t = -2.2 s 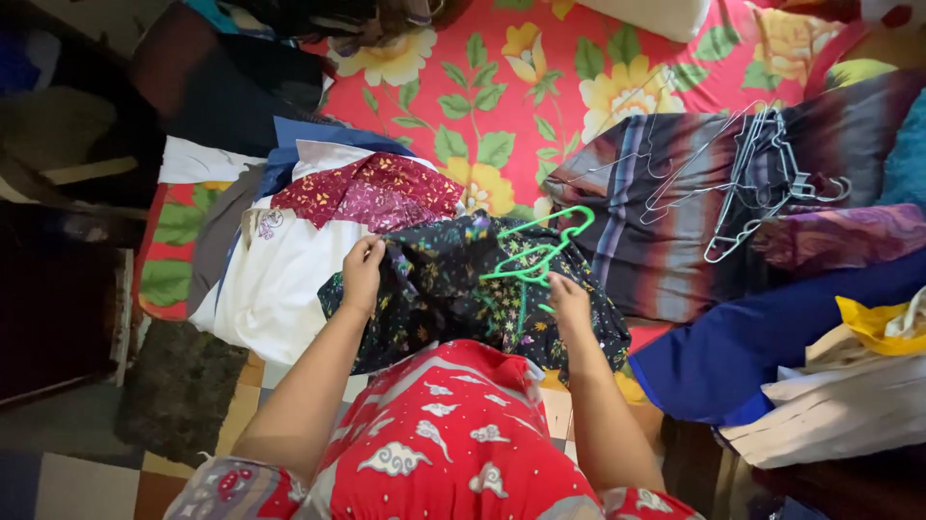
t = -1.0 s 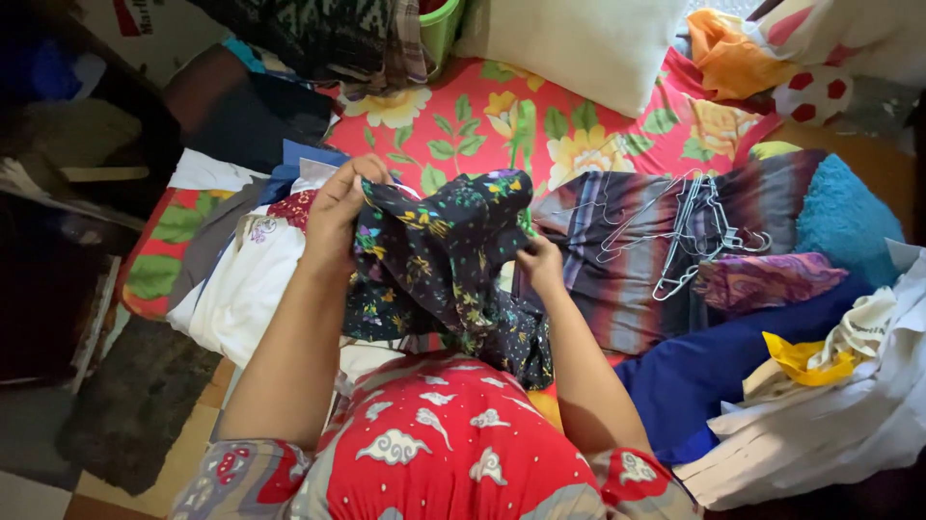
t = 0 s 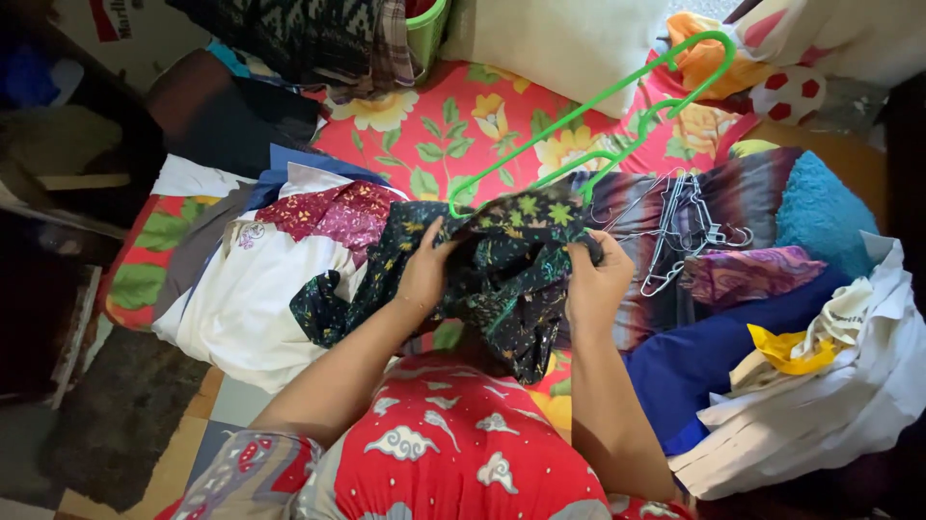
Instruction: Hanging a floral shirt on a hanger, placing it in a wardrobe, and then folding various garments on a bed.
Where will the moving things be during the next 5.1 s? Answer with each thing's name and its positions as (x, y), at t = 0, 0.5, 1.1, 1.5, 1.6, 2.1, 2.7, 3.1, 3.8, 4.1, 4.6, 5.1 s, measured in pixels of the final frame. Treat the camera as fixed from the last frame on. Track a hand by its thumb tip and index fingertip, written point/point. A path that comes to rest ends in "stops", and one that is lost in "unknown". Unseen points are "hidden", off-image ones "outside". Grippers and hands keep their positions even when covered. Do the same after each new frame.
black floral shirt: (485, 272) (489, 260) (499, 285) (492, 276) (488, 275) (468, 279) (447, 286) (468, 309) (457, 298) (458, 294) (452, 290) (466, 269)
green plastic hanger: (600, 123) (674, 130) (709, 180) (681, 166) (695, 164) (740, 240) (473, 254) (489, 254) (523, 253) (540, 252) (528, 259) (502, 237)
left hand: (444, 259)/(464, 237) (404, 210)/(391, 193) (403, 271)/(435, 271) (423, 259)/(432, 217) (425, 265)/(435, 212) (428, 243)/(454, 171) (426, 245)/(445, 149) (470, 289)/(514, 216) (435, 250)/(434, 240) (440, 267)/(440, 243) (424, 260)/(424, 243) (393, 246)/(399, 229)
right hand: (572, 240)/(571, 235) (624, 246)/(624, 246) (659, 256)/(657, 259) (641, 261)/(642, 248) (660, 260)/(668, 239) (800, 347)/(784, 336) (540, 276)/(531, 273) (515, 275)/(519, 267) (535, 259)/(528, 252) (547, 251)/(544, 233) (535, 290)/(543, 261) (628, 225)/(631, 237)

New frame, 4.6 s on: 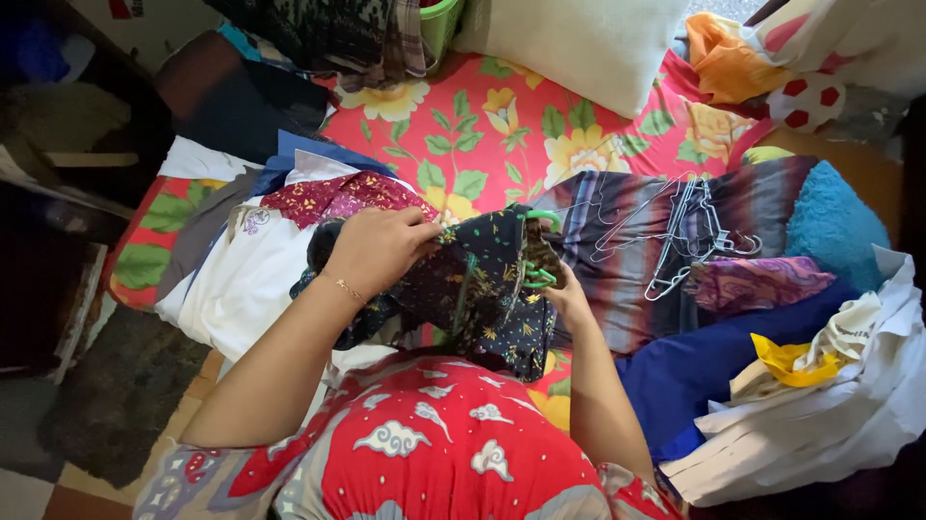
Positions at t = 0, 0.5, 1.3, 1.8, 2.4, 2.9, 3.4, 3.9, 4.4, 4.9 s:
black floral shirt: (460, 282) (476, 261) (469, 273) (468, 288) (470, 276) (451, 271) (459, 266) (465, 255) (464, 249) (470, 232)
green plastic hanger: (537, 253) (513, 230) (506, 219) (532, 239) (605, 233) (590, 236) (549, 209) (521, 172) (501, 152) (493, 132)
left hand: (434, 252)/(435, 234) (403, 236)/(410, 220) (405, 233)/(417, 211) (433, 247)/(452, 224) (353, 227)/(362, 196) (318, 165)/(329, 152) (426, 211)/(418, 200) (401, 197)/(393, 189) (390, 193)/(381, 188) (386, 186)/(375, 180)
right hand: (542, 284)/(551, 255) (641, 221)/(643, 234) (544, 296)/(539, 272) (538, 230)/(537, 210) (626, 204)/(625, 203) (614, 206)/(611, 200) (592, 216)/(616, 174) (512, 275)/(582, 219) (539, 238)/(555, 208) (508, 248)/(519, 237)

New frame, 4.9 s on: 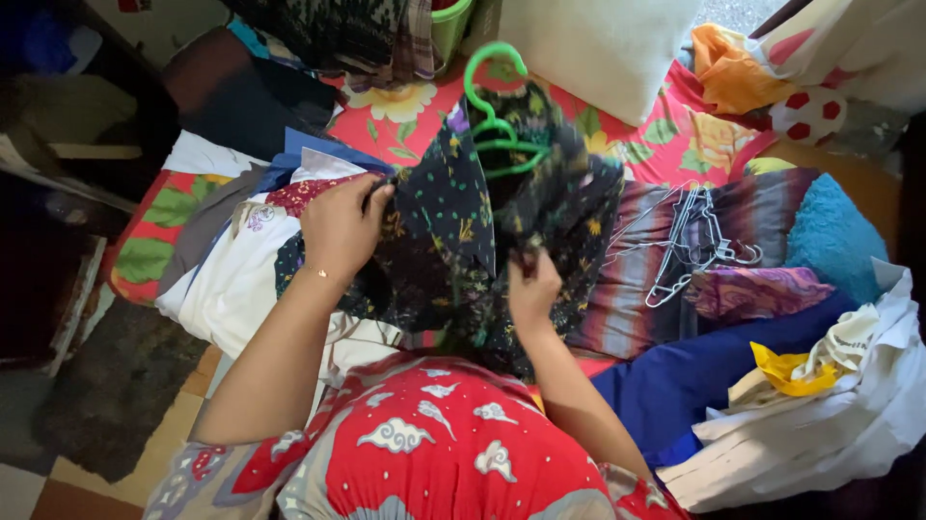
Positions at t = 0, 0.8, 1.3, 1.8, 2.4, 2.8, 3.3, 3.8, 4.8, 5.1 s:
black floral shirt: (470, 238) (472, 224) (466, 225) (446, 243) (440, 274) (409, 271) (416, 283) (400, 267) stops
green plastic hanger: (499, 142) (513, 137) (501, 131) (467, 129) (437, 194) (419, 231) (423, 252) (456, 228) stops
left hand: (391, 189)/(380, 182) (400, 185)/(389, 182) (399, 189)/(388, 185) (382, 180)/(370, 183) (427, 249)/(421, 229) (460, 295)/(464, 269) (413, 296)/(414, 274) (450, 271)/(449, 260) (482, 290)/(474, 281) (473, 278)/(466, 276)
right hand: (507, 256)/(518, 245) (472, 267)/(509, 235) (471, 262)/(489, 243) (499, 263)/(504, 261) (506, 261)/(503, 259) (501, 267)/(493, 264) (514, 263)/(507, 250) (509, 271)/(511, 237) (482, 261)/(492, 238) (474, 269)/(489, 250)

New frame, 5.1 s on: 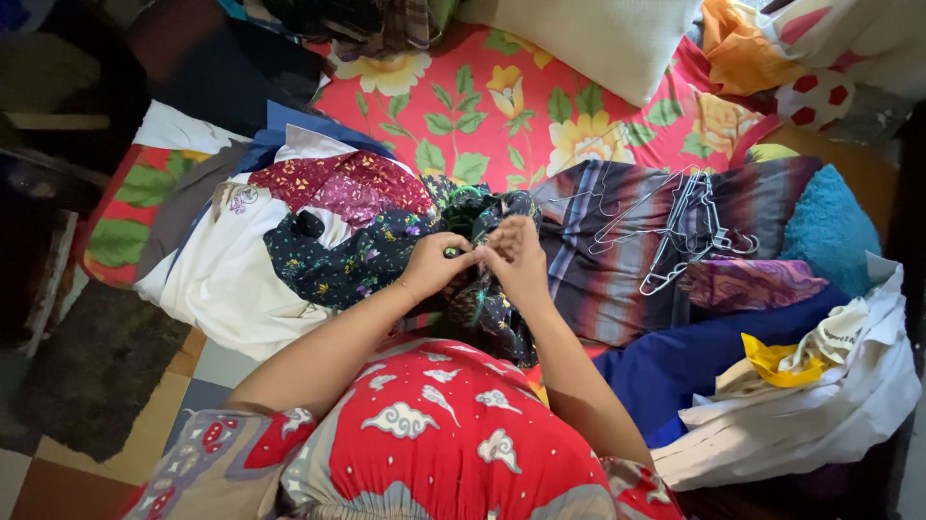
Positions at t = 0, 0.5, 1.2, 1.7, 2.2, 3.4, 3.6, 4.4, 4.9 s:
green plastic hanger: (467, 205) (470, 208) (472, 211) (472, 210) (473, 207) (493, 213) stops
right hand: (481, 250)/(497, 230) (473, 266)/(482, 250) (474, 270)/(482, 255) (482, 268)/(485, 255) (511, 261)/(514, 258) (507, 259)/(513, 257) (519, 260)/(520, 249) (511, 260)/(516, 255) (490, 269)/(496, 257)

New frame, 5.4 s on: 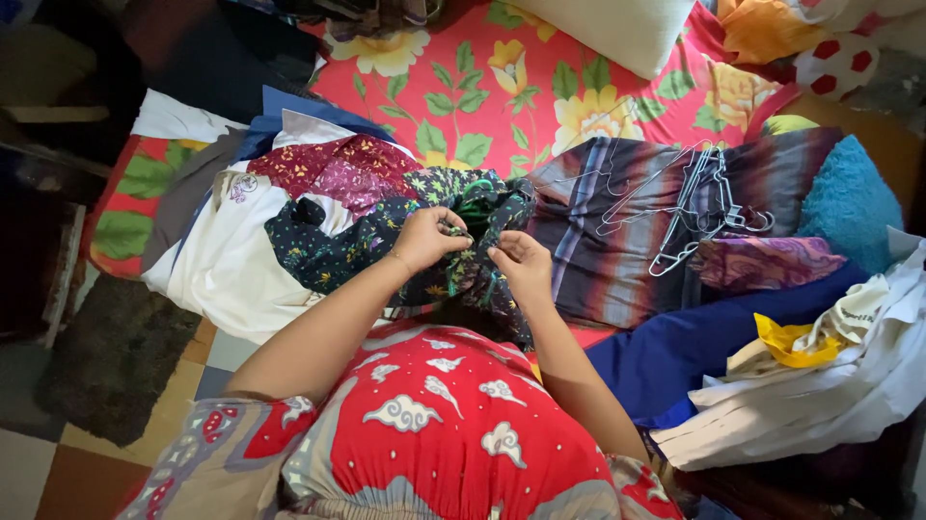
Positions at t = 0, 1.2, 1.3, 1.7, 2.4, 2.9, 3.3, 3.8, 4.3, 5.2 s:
black floral shirt: (398, 235) (398, 240) (399, 239) (399, 240) (404, 238) (402, 238) (403, 237) (398, 234) (400, 238) (413, 253)
green plastic hanger: (480, 194) (483, 197) (483, 196) (479, 197) (468, 204) (468, 195) (466, 193) (464, 202) (463, 213) (475, 212)
left hand: (469, 245)/(462, 233) (472, 247)/(465, 234) (472, 247)/(466, 235) (474, 255)/(469, 241) (480, 259)/(465, 251) (473, 254)/(464, 251) (469, 258)/(465, 249) (469, 256)/(465, 244) (480, 277)/(475, 260) (449, 248)/(450, 243)
right hand: (491, 250)/(497, 239) (489, 249)/(489, 240) (489, 252)/(489, 242) (480, 260)/(484, 250) (475, 261)/(480, 257) (483, 260)/(484, 253) (482, 258)/(482, 253) (487, 256)/(483, 251) (483, 240)/(490, 243) (516, 247)/(517, 243)

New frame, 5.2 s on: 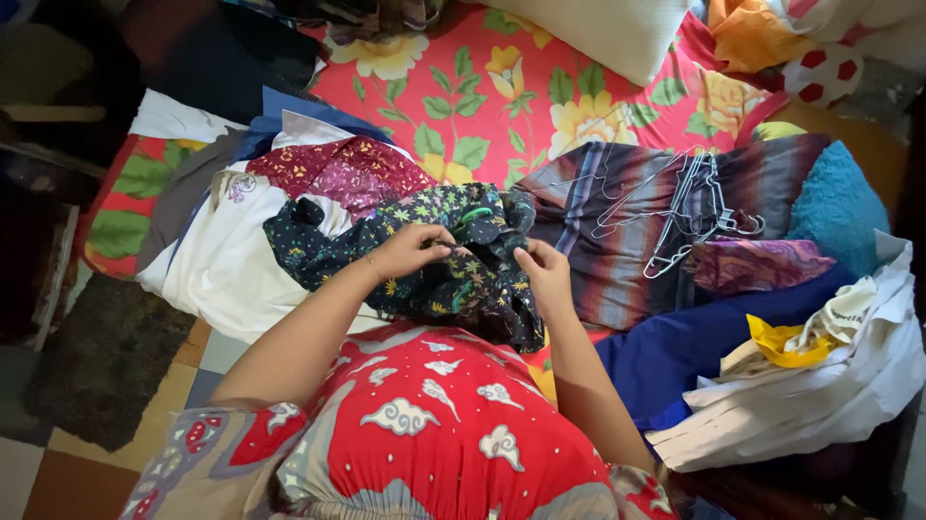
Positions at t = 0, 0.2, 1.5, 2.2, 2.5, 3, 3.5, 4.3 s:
left hand: (448, 252)/(449, 247) (464, 258)/(469, 254) (483, 258)/(483, 252) (486, 262)/(476, 257) (476, 251)/(471, 249) (475, 246)/(472, 245) (469, 258)/(476, 248) (466, 262)/(465, 256)
right hand: (515, 252)/(516, 247) (516, 258)/(520, 238) (497, 260)/(499, 253) (483, 264)/(496, 252) (491, 262)/(499, 252) (481, 261)/(485, 250) (490, 252)/(496, 247) (484, 265)/(485, 257)

